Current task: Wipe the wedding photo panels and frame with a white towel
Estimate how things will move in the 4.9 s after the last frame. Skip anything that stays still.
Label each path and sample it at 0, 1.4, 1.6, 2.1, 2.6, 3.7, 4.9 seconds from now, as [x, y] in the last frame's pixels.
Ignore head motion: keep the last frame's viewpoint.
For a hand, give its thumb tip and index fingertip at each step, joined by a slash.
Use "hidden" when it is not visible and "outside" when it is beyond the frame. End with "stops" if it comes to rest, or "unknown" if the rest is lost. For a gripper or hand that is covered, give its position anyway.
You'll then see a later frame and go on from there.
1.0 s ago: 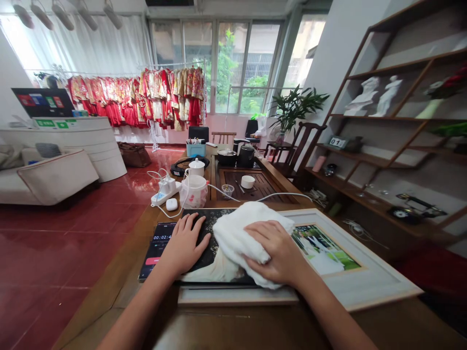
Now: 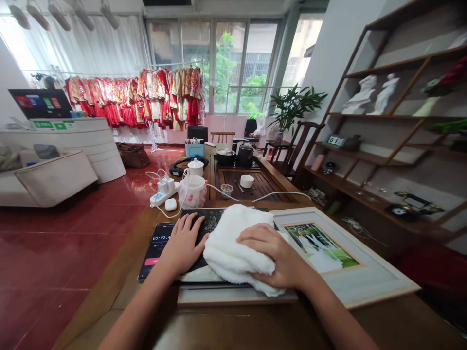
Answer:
white towel: [243, 249] [248, 237] [245, 247] [245, 251] [252, 240] [266, 246] [265, 250]
right hand: [248, 271]/[239, 248] [249, 257]/[243, 236] [250, 268]/[242, 247] [250, 273]/[241, 250] [253, 257]/[247, 238] [266, 253]/[267, 249] [260, 252]/[266, 251]

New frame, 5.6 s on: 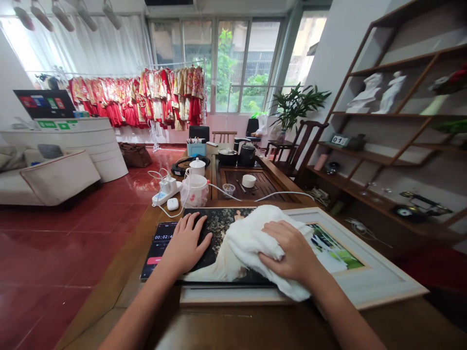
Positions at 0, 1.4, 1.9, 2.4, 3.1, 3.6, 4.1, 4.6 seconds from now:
white towel: [266, 248] [266, 244] [269, 254] [269, 253] [248, 238] [248, 227] [251, 227] [253, 228]
left hand: [210, 235]/[208, 219] [211, 235]/[208, 219] [210, 234]/[208, 219] [211, 234]/[208, 218] [210, 235]/[207, 218] [210, 235]/[207, 219] [211, 235]/[209, 219] [218, 242]/[213, 222]
right hand: [260, 252]/[262, 246] [259, 248]/[262, 242] [260, 252]/[263, 248] [260, 251]/[259, 240] [245, 251]/[240, 229] [244, 238]/[241, 220] [247, 241]/[244, 221] [251, 244]/[248, 223]

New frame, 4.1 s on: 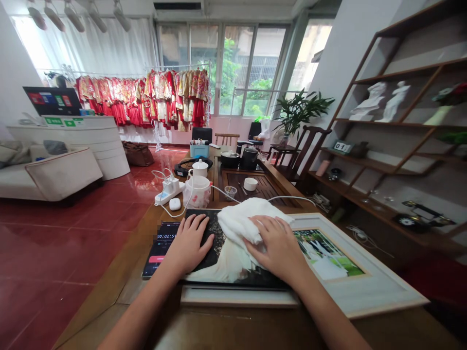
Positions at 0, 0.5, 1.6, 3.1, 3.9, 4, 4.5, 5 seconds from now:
white towel: [253, 229] [255, 231] [244, 237] [256, 229] [255, 231] [252, 236] [244, 241] [252, 234]
left hand: [213, 236]/[211, 220] [220, 243]/[215, 224] [228, 262]/[216, 224] unknown
right hand: [248, 244]/[246, 223] [252, 247]/[250, 226] [252, 256]/[244, 234] [255, 248]/[250, 229] [255, 250]/[249, 231] [254, 255]/[247, 234] [252, 260]/[244, 238] [256, 254]/[250, 234]

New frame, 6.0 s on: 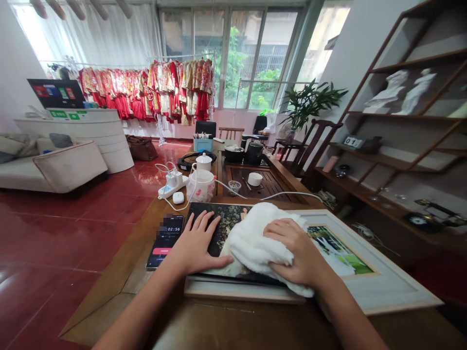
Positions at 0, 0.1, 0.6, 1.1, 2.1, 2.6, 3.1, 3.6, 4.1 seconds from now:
white towel: [267, 245] [266, 240] [268, 232] [263, 231] [249, 239] [250, 235] [257, 230] [265, 229] [261, 232]
right hand: [268, 257]/[264, 247] [268, 253]/[264, 242] [264, 242]/[261, 227] [260, 248]/[253, 227] [255, 261]/[246, 240] [254, 253]/[248, 231] [257, 249]/[251, 229] [259, 244]/[255, 226] [257, 249]/[252, 229]

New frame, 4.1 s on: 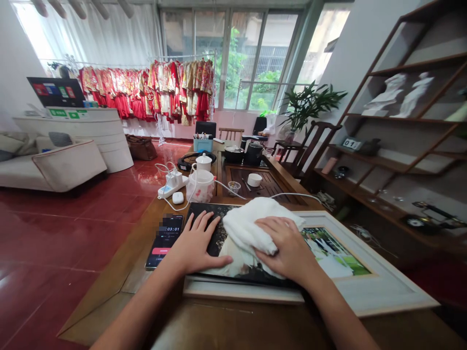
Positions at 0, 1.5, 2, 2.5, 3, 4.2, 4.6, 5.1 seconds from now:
white towel: [260, 232] [264, 230] [267, 231] [263, 236] [254, 241] [261, 244] [263, 243] [259, 243]
right hand: [256, 249]/[252, 230] [258, 245]/[256, 226] [258, 244]/[258, 227] [257, 252]/[253, 232] [255, 261]/[249, 237] [258, 261]/[252, 242] stops

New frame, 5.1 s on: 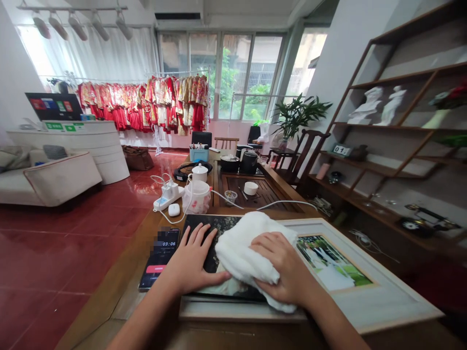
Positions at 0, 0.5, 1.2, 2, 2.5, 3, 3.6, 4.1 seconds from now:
white towel: [256, 258] [255, 258] [266, 249] [252, 259] [257, 254] [263, 251] [253, 259] [250, 260]
right hand: [255, 278]/[249, 255] [256, 280]/[249, 257] [260, 265]/[255, 245] [253, 280]/[247, 254] [254, 273]/[249, 249] [255, 269]/[252, 247] [249, 277]/[245, 251] [248, 281]/[242, 254]

